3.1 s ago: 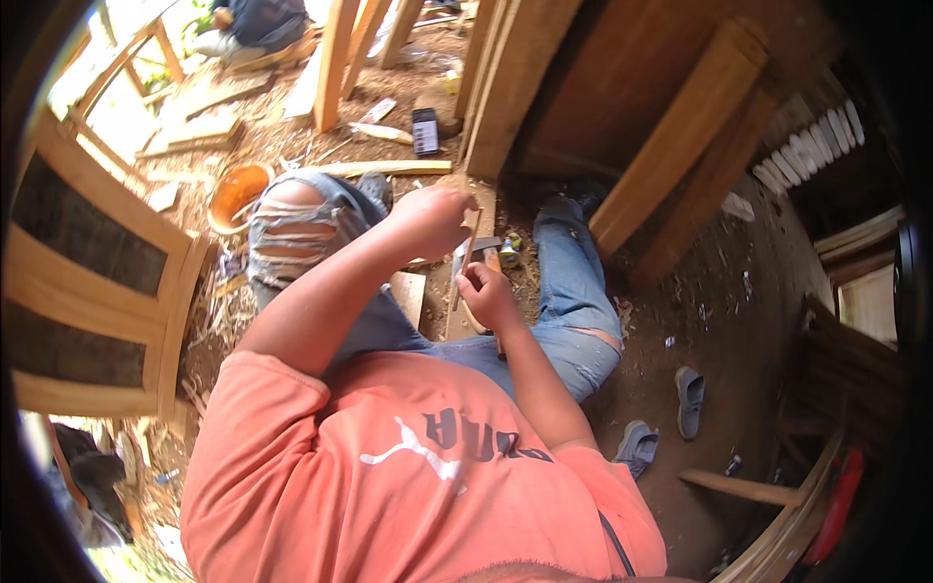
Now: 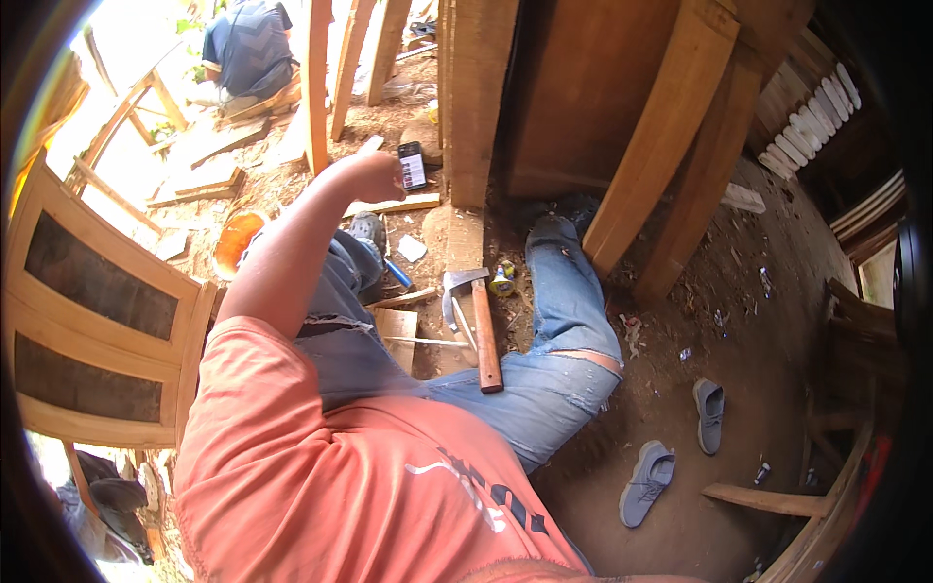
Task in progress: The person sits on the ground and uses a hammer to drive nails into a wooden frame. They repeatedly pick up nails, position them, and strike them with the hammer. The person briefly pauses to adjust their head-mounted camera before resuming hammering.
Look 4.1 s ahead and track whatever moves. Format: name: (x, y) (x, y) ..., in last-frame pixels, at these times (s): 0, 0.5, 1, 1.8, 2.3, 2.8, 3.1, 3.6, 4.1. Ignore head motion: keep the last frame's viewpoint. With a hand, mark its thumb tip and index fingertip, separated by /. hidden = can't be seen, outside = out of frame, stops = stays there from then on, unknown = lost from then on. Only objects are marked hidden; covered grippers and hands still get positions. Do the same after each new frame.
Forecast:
black zippered pouch: hidden hidden hidden (385, 220) (298, 276) (301, 326) (325, 342) (288, 351) (272, 357)
left hand: (406, 202)/(403, 180) (409, 195)/(403, 183) (393, 203)/(392, 183) (304, 227)/(380, 211) (242, 274)/(302, 244) (244, 321)/(293, 305) (267, 325)/(314, 314) (243, 280)/(282, 296) (215, 359)/(208, 305)

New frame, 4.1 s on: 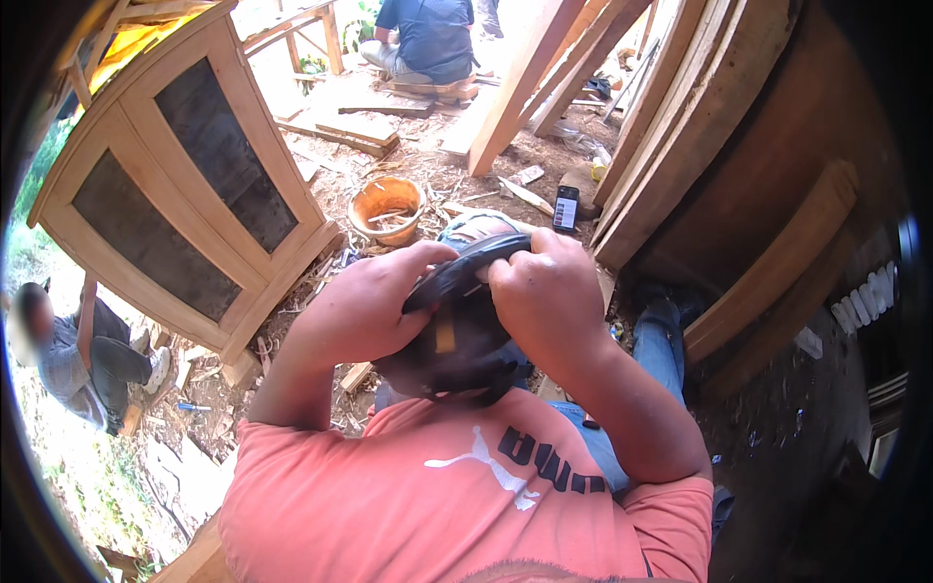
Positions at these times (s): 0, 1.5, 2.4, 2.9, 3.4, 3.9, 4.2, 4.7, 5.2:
black zippered pouch: (455, 324) (476, 387) (476, 387) (476, 387) (476, 387) (476, 387) (487, 383) (460, 375) (466, 375)
white earbud case: hidden (531, 312) (531, 329) (479, 275) (539, 301) (541, 319) (577, 338) (492, 392) hidden
left hand: (426, 303)/(450, 251) (514, 337)/(519, 280) (493, 327)/(496, 271) (478, 299)/(480, 254) (518, 338)/(524, 275) (525, 335)/(529, 294) (479, 415)/(515, 331) (476, 374)/(494, 343) (468, 355)/(479, 326)
right hand: (497, 281)/(505, 281) (532, 341)/(559, 301) (572, 319)/(593, 279) unknown

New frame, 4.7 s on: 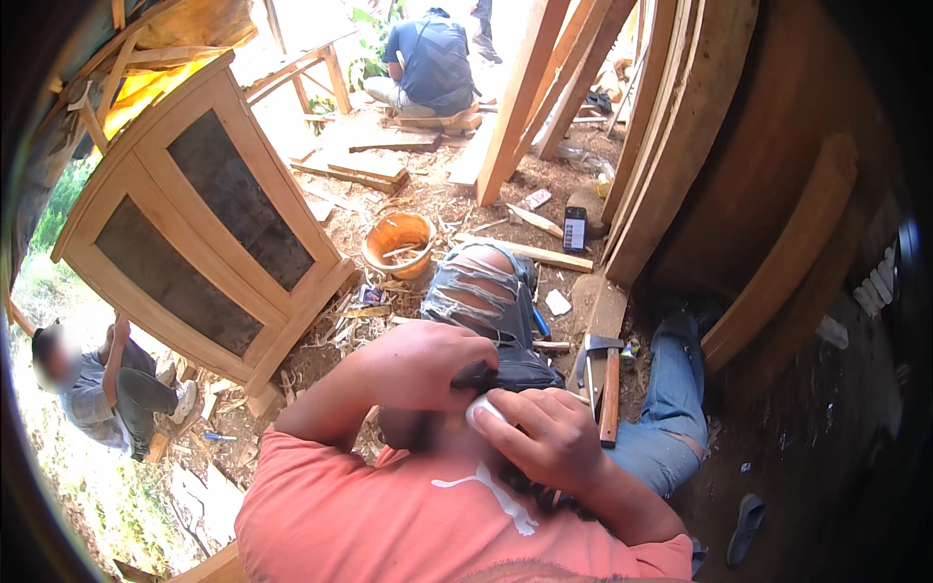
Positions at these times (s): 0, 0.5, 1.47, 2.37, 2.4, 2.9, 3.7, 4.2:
left hand: (471, 398)/(488, 368) (463, 381)/(473, 353) (501, 253)/(507, 248) (528, 255)/(541, 247) (536, 259)/(546, 249) (571, 265)/(577, 246) (563, 267)/(559, 251) (577, 247)/(562, 232)
right hand: (499, 430)/(490, 411) (503, 437)/(528, 400) unknown

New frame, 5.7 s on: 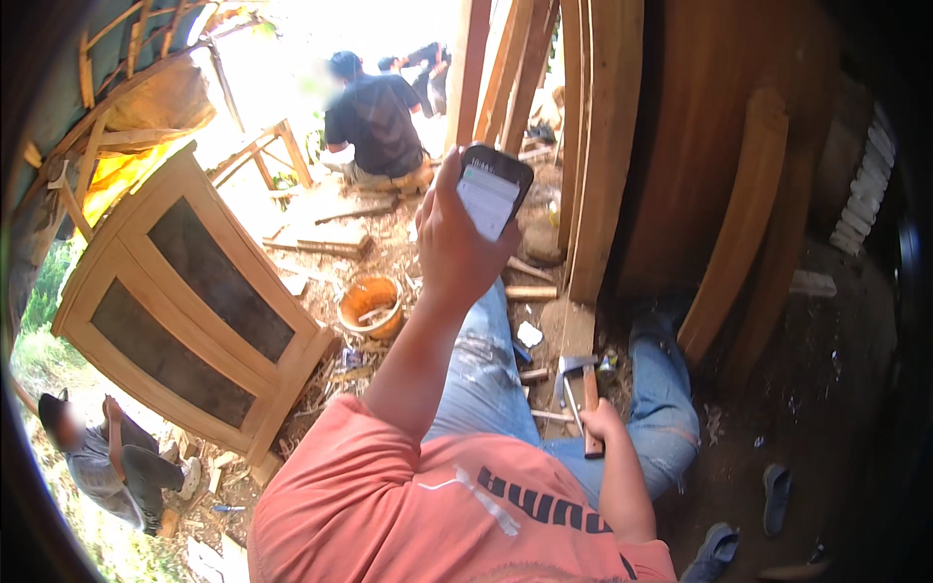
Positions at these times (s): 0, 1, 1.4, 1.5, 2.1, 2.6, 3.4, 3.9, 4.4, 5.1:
thin wooden stick: (548, 415) (548, 415) (548, 415) (548, 415) (548, 415) (548, 415) (548, 415) (553, 417) (530, 343) (560, 346)
black smartphone: (490, 194) (493, 248) (574, 330) (647, 338) hidden hidden hidden hidden hidden hidden
wooden-handled hatchet: (590, 399) (594, 402) (596, 404) (596, 404) (596, 404) (596, 404) (596, 404) (596, 409) (622, 397) (643, 386)
left hand: (505, 218)/(456, 151) (507, 277)/(473, 219) (571, 330)/(567, 281) (580, 330)/(584, 293) (468, 313)/(470, 301) (438, 356)/(438, 351) (520, 386)/(521, 385) (529, 423)/(529, 420) (536, 361)/(537, 354) (555, 357)/(564, 353)
right hand: (582, 414)/(596, 408) (550, 379)/(567, 352) (547, 369)/(544, 379) (620, 366)/(608, 378) unknown

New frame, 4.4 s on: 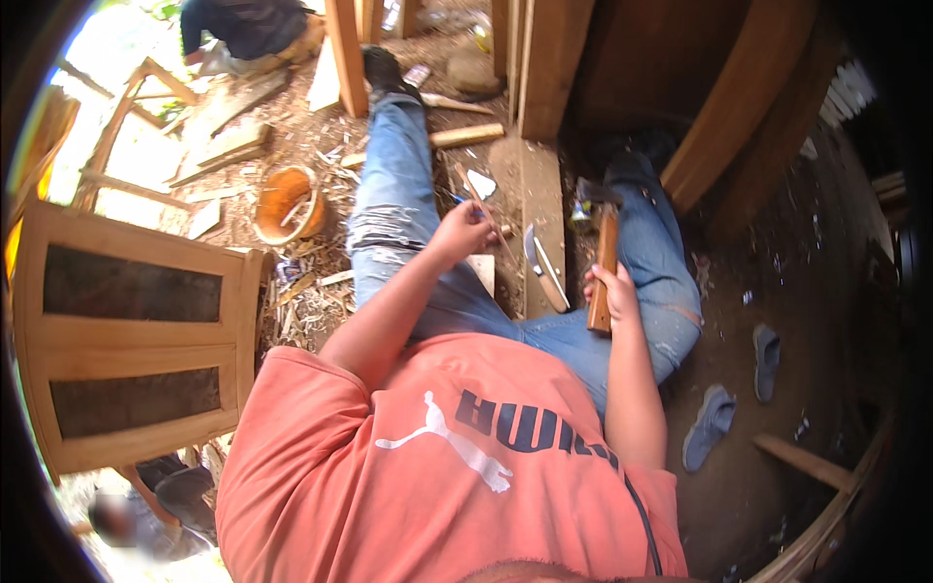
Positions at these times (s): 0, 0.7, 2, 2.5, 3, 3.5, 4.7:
thin wooden stick: (483, 208) (523, 206) (526, 177) (536, 174) (527, 164) stops
wooden-handled hatchet: (605, 255) (634, 249) (569, 246) (563, 243) (561, 229) (577, 205) (561, 218)
left hand: (494, 223)/(493, 213) (517, 215)/(526, 207) (523, 186)/(524, 178) (536, 170)/(535, 161) (522, 165)/(522, 159) stops
right hand: (593, 265)/(596, 264) (618, 266)/(624, 261) (558, 236)/(568, 222) (552, 245)/(553, 247) (551, 233)/(551, 238) (557, 222)/(558, 224) (544, 233)/(546, 240)

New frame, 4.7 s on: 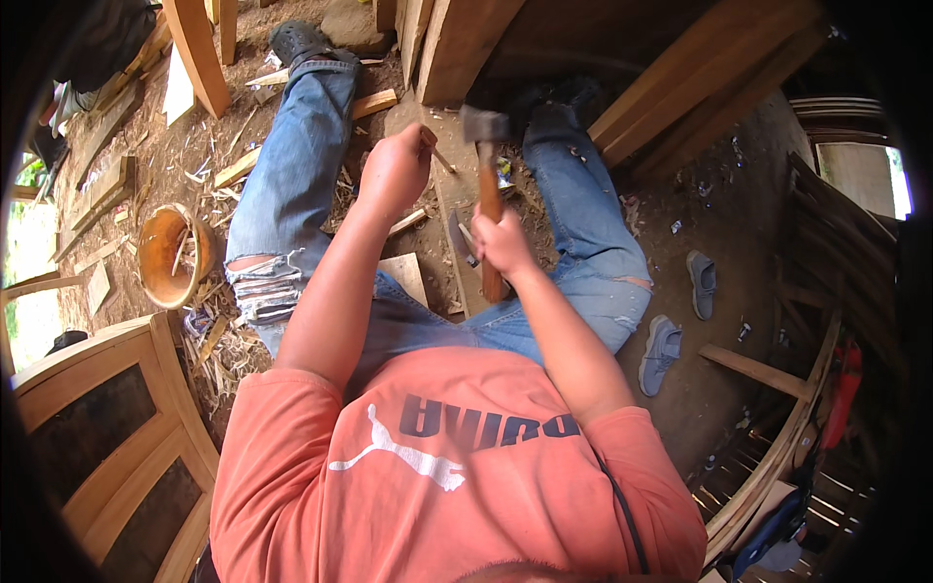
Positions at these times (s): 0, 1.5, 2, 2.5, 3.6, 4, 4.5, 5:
wooden-handled hatchet: (490, 201) (480, 218) (481, 218) (478, 224) (473, 227) (502, 196) (496, 200) (486, 211)

